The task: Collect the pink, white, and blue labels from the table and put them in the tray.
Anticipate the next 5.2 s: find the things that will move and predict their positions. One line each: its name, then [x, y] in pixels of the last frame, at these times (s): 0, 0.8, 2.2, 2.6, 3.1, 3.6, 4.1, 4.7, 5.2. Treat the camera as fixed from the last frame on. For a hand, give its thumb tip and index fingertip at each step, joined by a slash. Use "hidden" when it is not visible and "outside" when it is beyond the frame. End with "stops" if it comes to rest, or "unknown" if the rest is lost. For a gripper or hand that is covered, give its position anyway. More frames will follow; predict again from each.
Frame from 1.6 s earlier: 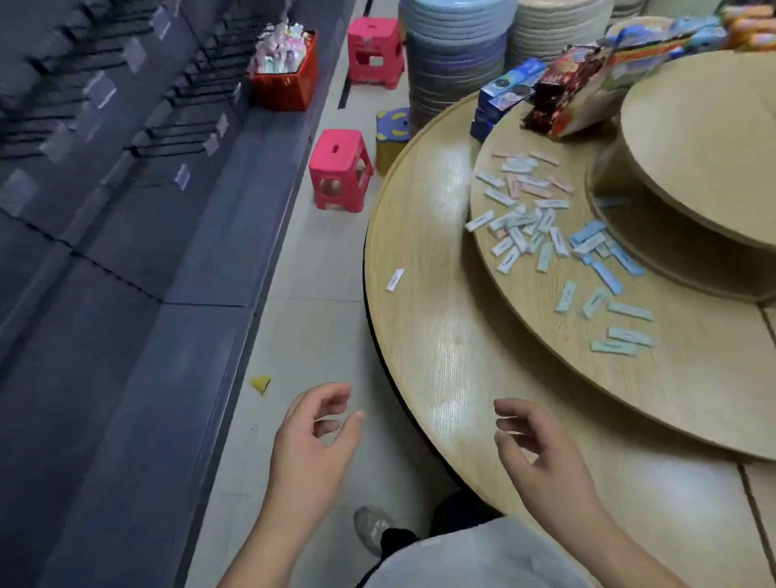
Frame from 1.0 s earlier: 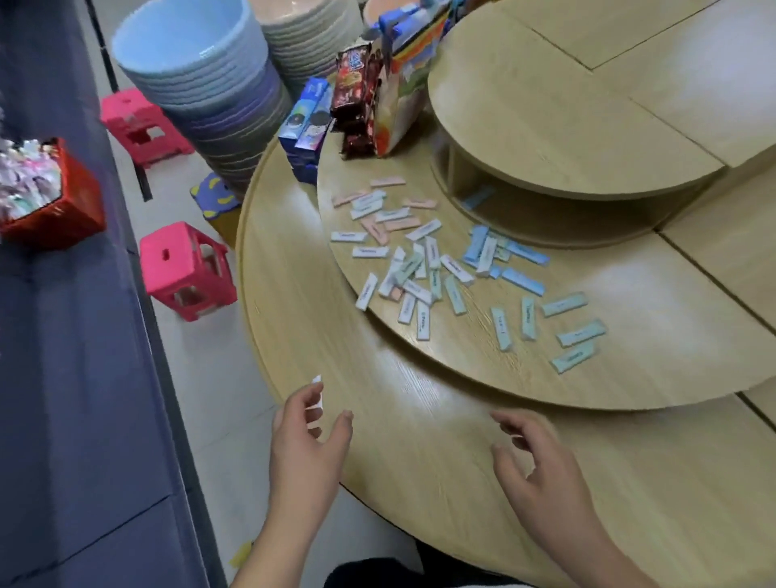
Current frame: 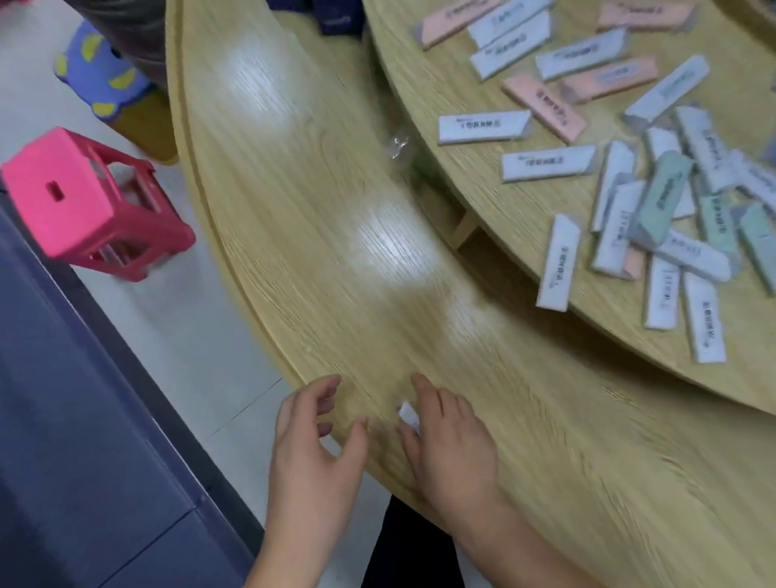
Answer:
white label: [409, 416] [726, 260] hidden hidden hidden hidden hidden hidden hidden
blue label: outside outside outside [752, 42] [723, 61] stops
left hand: [363, 417]/[348, 380] [686, 237]/[639, 165] outside outside/[743, 80] outside outside outside outside outside
right hand: [402, 437]/[417, 390] [724, 244]/[756, 210] outside outside outside outside outside outside outside

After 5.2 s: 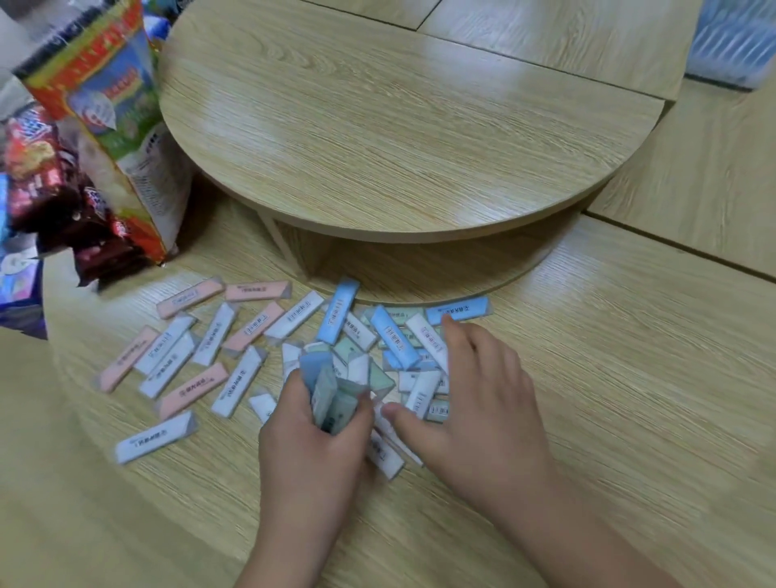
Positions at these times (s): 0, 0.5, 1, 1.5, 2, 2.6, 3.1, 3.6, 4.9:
bunch of green and blue labels: [330, 390] [281, 413] [302, 415] [332, 414] [329, 422] [326, 424] [324, 399] [349, 369] [352, 351]
blue label: [394, 336] [386, 327] [396, 338] [398, 337] [396, 340] [382, 335] [406, 324] [388, 320] hidden
left hand: [370, 393]/[355, 397] [302, 410]/[288, 429] [321, 418]/[304, 430] [348, 420]/[329, 424] [343, 415]/[329, 414] [341, 418]/[327, 416] [351, 383]/[341, 409] [367, 363]/[394, 354] [408, 342]/[365, 355]
right hand: [387, 404]/[444, 317] [339, 447]/[380, 315] [366, 426]/[398, 323] [380, 396]/[399, 314] [390, 381]/[396, 313] [381, 371]/[372, 311] [378, 348]/[372, 286] [389, 340]/[382, 273] unknown

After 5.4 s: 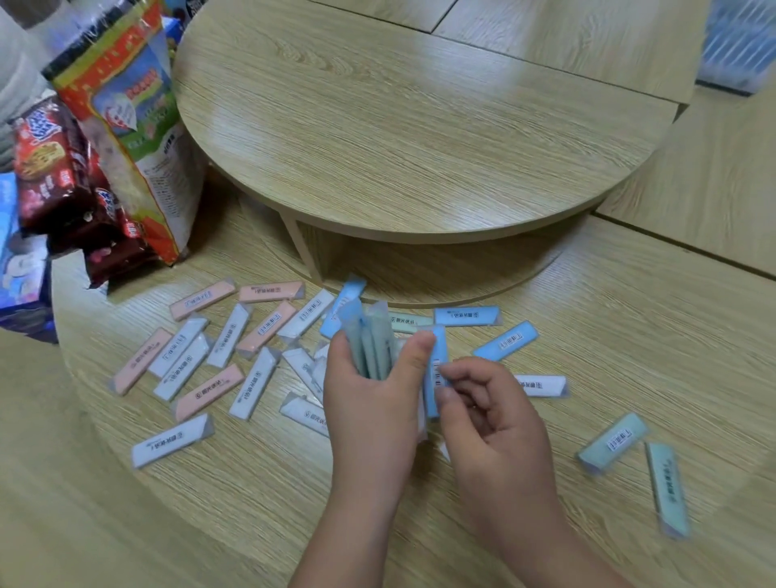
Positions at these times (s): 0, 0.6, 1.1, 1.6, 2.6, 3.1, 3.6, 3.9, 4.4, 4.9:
bunch of green and blue labels: [371, 342] [364, 353] [361, 410] [324, 452] [56, 505] [106, 488] [123, 444] [131, 444] [137, 421] [149, 412]
bunch of pink and white labels: hidden hidden hidden hidden hidden [214, 384] [203, 325] [214, 275] [205, 301] [194, 269]
blue label: [434, 370] [387, 366] [383, 419] [347, 459] hidden hidden hidden hidden hidden hidden
left hand: [432, 327]/[398, 339] [412, 346]/[391, 341] [411, 408]/[390, 402] [377, 435]/[345, 415] [121, 473]/[71, 452] [171, 464]/[120, 454] [173, 425]/[137, 410] [183, 419]/[139, 412] [193, 396]/[142, 391] [190, 391]/[153, 386]
right hand: [447, 391]/[424, 368] [508, 437]/[492, 386] [557, 532]/[600, 409] [436, 419]/[468, 372] [147, 465]/[83, 363] [205, 400]/[197, 359] [197, 333]/[208, 319] [201, 287]/[227, 269] [211, 313]/[220, 289] [203, 287]/[187, 275]

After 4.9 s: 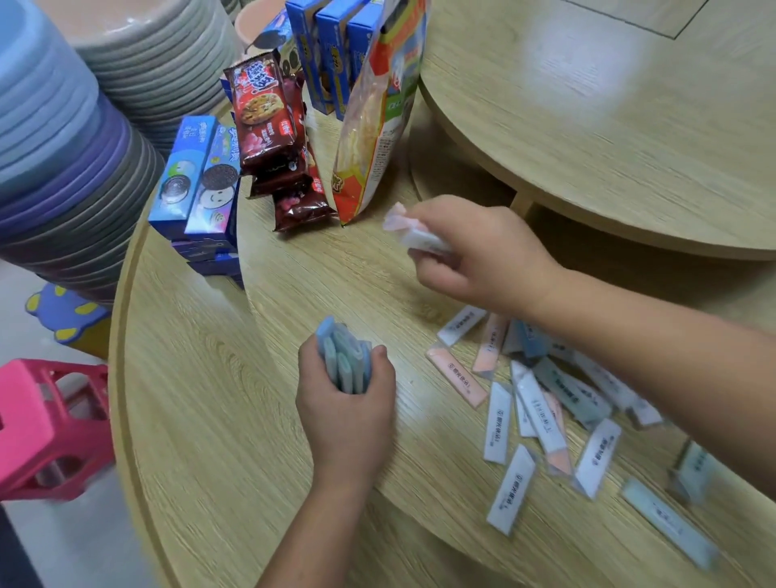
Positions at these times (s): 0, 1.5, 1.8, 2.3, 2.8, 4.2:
bunch of green and blue labels: [344, 356] [347, 356] [350, 357] [421, 359] [435, 358] [407, 366]
bunch of pink and white labels: [415, 233] [503, 334] [498, 337] [484, 354] [483, 354] [477, 387]
left hand: [381, 346]/[351, 333] [381, 345]/[350, 332] [385, 349]/[352, 333] [448, 362]/[420, 336] [471, 359]/[423, 325] [442, 350]/[419, 339]
right hand: [417, 252]/[408, 238] [484, 422]/[499, 328] [471, 426]/[493, 328] [475, 420]/[477, 332] [468, 414]/[467, 297] [469, 410]/[444, 359]

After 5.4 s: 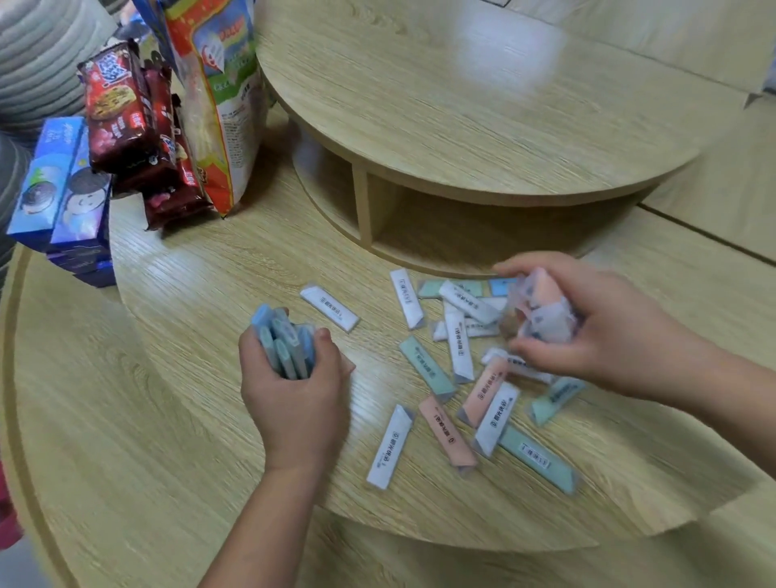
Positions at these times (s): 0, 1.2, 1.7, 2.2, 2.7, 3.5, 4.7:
bunch of green and blue labels: [284, 343] [289, 339] [291, 341] [312, 349] hidden hidden outside
bunch of pink and white labels: [538, 309] [479, 412] [480, 395] [614, 380] hidden hidden outside
left hand: [319, 328]/[293, 319] [322, 326]/[297, 315] [324, 327]/[299, 317] [363, 333]/[335, 313] unknown
right hand: [508, 357]/[492, 273] [503, 418]/[441, 396] [501, 402]/[440, 377] [549, 385]/[576, 308] unknown

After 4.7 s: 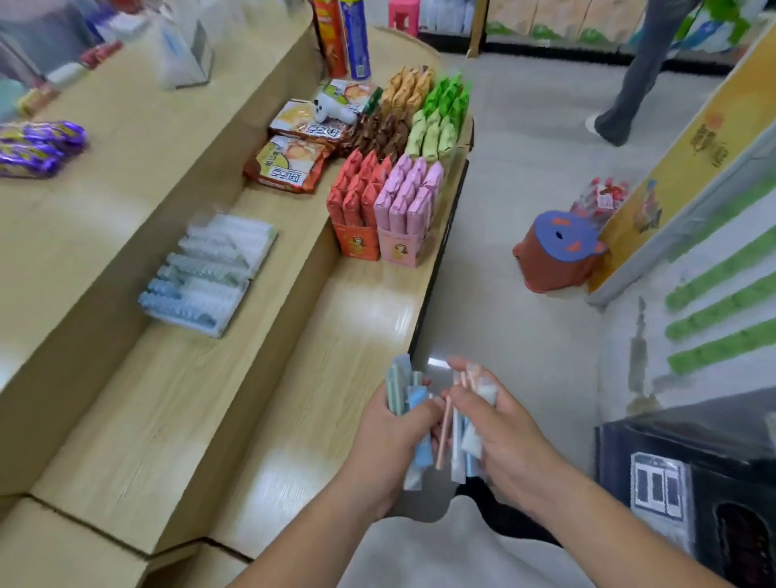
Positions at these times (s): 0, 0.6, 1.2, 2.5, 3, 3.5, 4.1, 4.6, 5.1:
bunch of green and blue labels: [409, 400] [257, 345] [117, 389] [124, 376] hidden hidden hidden hidden hidden
bunch of pink and white labels: [466, 422] [308, 325] [149, 359] [137, 346] hidden hidden hidden hidden hidden
green label: hidden hidden hidden [116, 375] [104, 381] [88, 343] [155, 264] [170, 269] [175, 277]
green label: hidden hidden hidden hidden [135, 376] [144, 299] [179, 251] [177, 269] [171, 271]
left hand: [444, 405]/[432, 400] [281, 322]/[271, 327] [132, 371]/[129, 381] [122, 388]/[114, 395] [115, 399]/[97, 396] [97, 365]/[66, 355] [156, 274]/[147, 264] [172, 276]/[172, 276] [184, 283]/[187, 279]
right hand: [446, 387]/[446, 361] [280, 318]/[270, 302] [121, 364]/[128, 343] [143, 374]/[132, 357] [127, 372]/[130, 365] [139, 292]/[119, 294] [188, 246]/[166, 242] [180, 265]/[176, 263] [188, 255]/[173, 269]

